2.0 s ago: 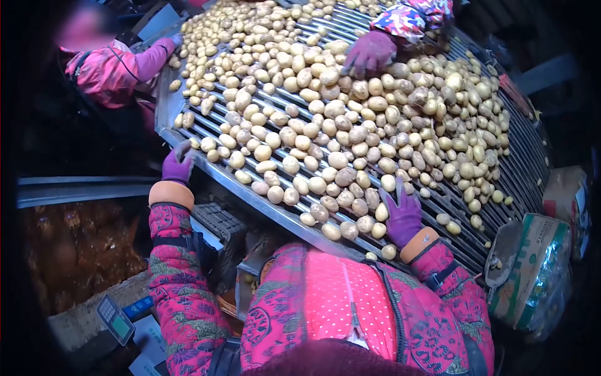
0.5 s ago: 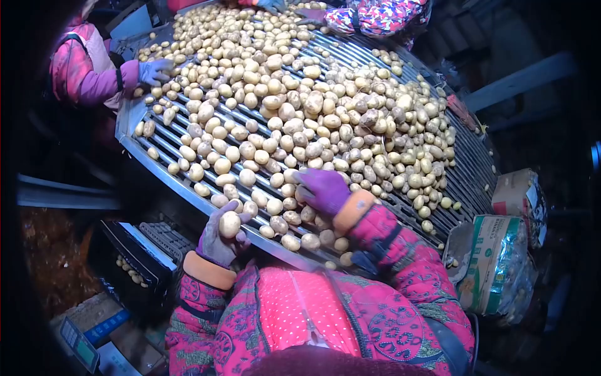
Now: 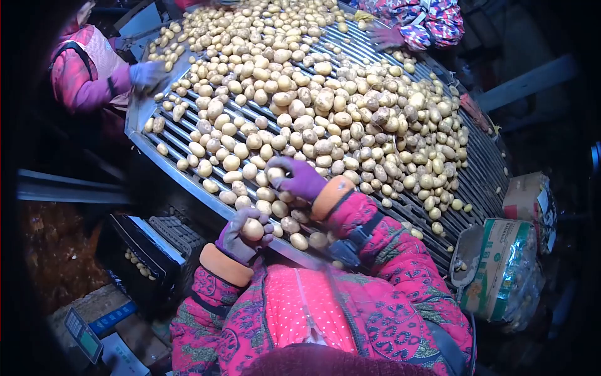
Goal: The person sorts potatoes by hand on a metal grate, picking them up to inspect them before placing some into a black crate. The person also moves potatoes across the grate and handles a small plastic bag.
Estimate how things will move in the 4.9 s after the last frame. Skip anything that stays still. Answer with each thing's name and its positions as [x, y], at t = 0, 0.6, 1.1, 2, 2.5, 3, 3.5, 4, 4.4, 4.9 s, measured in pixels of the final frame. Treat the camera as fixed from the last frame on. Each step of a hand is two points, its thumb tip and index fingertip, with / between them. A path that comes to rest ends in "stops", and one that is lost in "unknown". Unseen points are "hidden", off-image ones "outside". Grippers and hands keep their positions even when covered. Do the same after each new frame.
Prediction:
smooth pale potato: [252, 229] [260, 227] [232, 227] [238, 248] [198, 277] hidden hidden hidden hidden hidden
smooth pale potato: [276, 175] [271, 211] [238, 209] [242, 229] [192, 260] hidden hidden hidden hidden hidden
smooth pale potato: hidden hidden hidden [262, 221] [205, 249] hidden hidden hidden hidden hidden
left hand: [245, 210]/[255, 211] [261, 200]/[278, 194] [227, 202]/[239, 189] [215, 215]/[252, 208] [172, 254]/[193, 237] [117, 263]/[118, 257] [306, 242]/[317, 207] [285, 215]/[291, 202] [300, 218]/[299, 211] [265, 201]/[258, 185]
right hand: [276, 181]/[268, 165] [317, 151]/[323, 122] [279, 152]/[277, 138] [264, 199]/[259, 211] [214, 242]/[208, 226] [374, 235]/[381, 214] [362, 269]/[367, 238] [358, 250]/[358, 228] [350, 220]/[355, 203] [340, 226]/[343, 202]

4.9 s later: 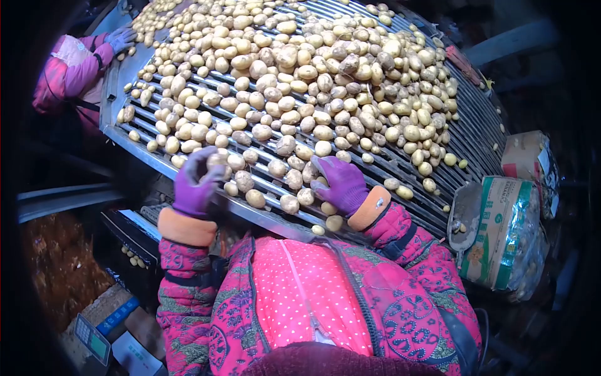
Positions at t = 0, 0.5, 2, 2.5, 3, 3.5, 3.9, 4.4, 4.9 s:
small blemished potato: [217, 162] hidden [203, 143] [211, 211] [227, 213] [212, 211] [217, 203] [214, 207] [217, 200]
small blemished potato: hidden hidden hidden hidden [228, 182] [208, 186] [214, 177] [207, 182] [210, 176]
left hand: [222, 165]/[215, 150] [243, 170]/[242, 142] [190, 138]/[194, 128] [214, 192]/[216, 179] [230, 184]/[240, 169] [193, 179]/[217, 170] [199, 169]/[223, 161] [191, 176]/[217, 164] [193, 171]/[217, 156]
right hand: [313, 186]/[313, 159] [272, 180]/[270, 156] [289, 180]/[284, 164] [271, 184]/[270, 175] [255, 156]/[248, 138] [252, 150]/[241, 142] [281, 140]/[277, 124] [241, 142]/[238, 139] [252, 145]/[249, 142]

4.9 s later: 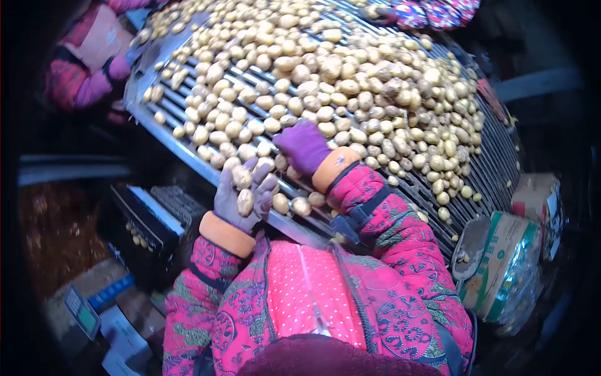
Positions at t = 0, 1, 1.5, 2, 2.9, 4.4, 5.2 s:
small blemished potato: [245, 202] [200, 282] hidden hidden hidden hidden hidden
small blemished potato: [241, 177] [196, 270] hidden hidden hidden hidden hidden
left hand: [224, 168]/[252, 158] [182, 267]/[194, 264] [228, 209]/[239, 185] [230, 197]/[236, 199] [234, 205]/[229, 181] [235, 61]/[238, 43] [283, 146]/[304, 106]
right hand: [286, 151]/[283, 147] [311, 160]/[308, 140] [308, 168]/[306, 152] [356, 240]/[364, 203] [320, 200]/[322, 166] [340, 113]/[342, 90] [318, 139]/[308, 113]

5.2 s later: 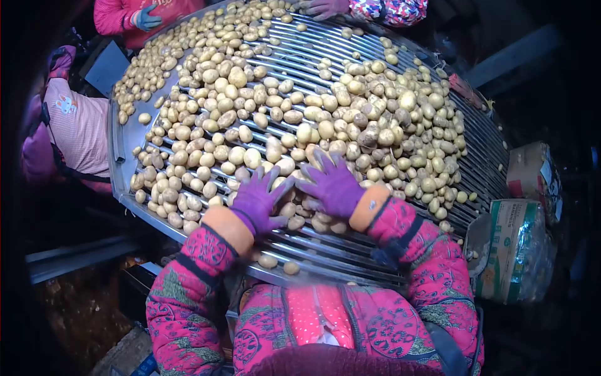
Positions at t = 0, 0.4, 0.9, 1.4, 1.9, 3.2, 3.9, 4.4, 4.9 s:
oval yellow potato: hidden hidden hidden hidden hidden [249, 234] [285, 301] [260, 319] [171, 339]
oval yellow potato: hidden hidden hidden hidden hidden [249, 207] [277, 280] [247, 300] [162, 339]
round yellow potato: hidden hidden hidden [330, 239] hidden [310, 190] [301, 286] [272, 305] [169, 332]
round pale potato: hidden hidden hidden hidden hidden [294, 167] [305, 255] [267, 285] [160, 327]
left hand: [282, 220]/[291, 178] [235, 240]/[235, 220] [240, 258]/[233, 243] [244, 189]/[242, 174] [258, 171]/[256, 153] [227, 199]/[256, 191] [252, 270]/[296, 251] [219, 294]/[260, 268] [167, 330]/[161, 326]
right hand: [312, 203]/[296, 181] [352, 258]/[345, 240] [268, 228]/[256, 215] [327, 241]/[319, 224] [298, 165]/[298, 156] [292, 174]/[285, 170] [304, 272]/[296, 232] [319, 257]/[299, 253] [337, 245]/[326, 236]

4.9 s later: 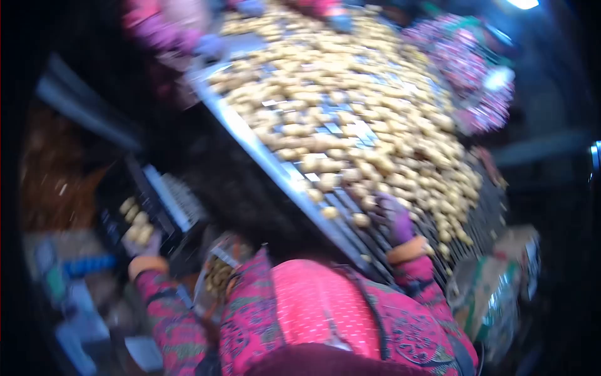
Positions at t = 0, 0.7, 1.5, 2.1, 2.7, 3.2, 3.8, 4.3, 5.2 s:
large long knobbly potato: hidden [372, 162] [314, 178] [291, 181] [284, 173] [307, 110] stops
large round pale potato: hidden hidden hidden hidden hidden hidden [373, 154] [368, 150] [359, 141]
left hand: [145, 226]/[142, 218] [286, 159]/[282, 143] [340, 187]/[325, 156] [271, 156]/[307, 156] [269, 151]/[296, 152] [258, 130]/[248, 112] [280, 144]/[280, 125] [296, 138]/[321, 135] [334, 147]/[339, 145]
right hand: [381, 208]/[375, 198] [383, 174]/[387, 155] [381, 190]/[395, 168] [463, 138]/[493, 122] [376, 201]/[386, 177] [375, 206]/[382, 184] [377, 202]/[385, 185] [370, 155]/[364, 143] [378, 136]/[360, 130]

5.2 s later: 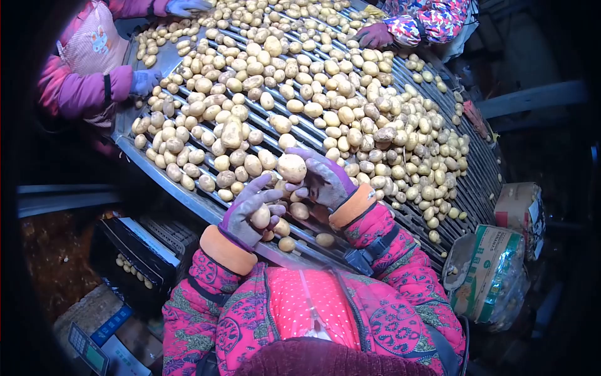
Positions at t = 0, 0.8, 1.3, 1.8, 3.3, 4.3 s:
large long knobbly potato: [232, 133] [232, 133] [232, 133] [232, 133] [211, 159] [224, 159]
oval pale potato: [260, 216] [246, 221] [247, 242] [166, 300] hidden hidden
large round pale potato: [291, 167] [249, 193] [237, 217] [150, 288] hidden hidden
smooth yellow potato: hidden hidden [258, 225] [161, 286] hidden hidden
left hand: [258, 192]/[269, 178] [226, 181]/[254, 172] [211, 204]/[256, 194] [138, 294]/[148, 277] [208, 137]/[212, 130] [225, 129]/[231, 107]
right hand: [311, 160]/[290, 152] [301, 134]/[303, 119] [288, 217]/[285, 187] [306, 195]/[304, 171] [314, 213]/[305, 194] [312, 211]/[303, 192]

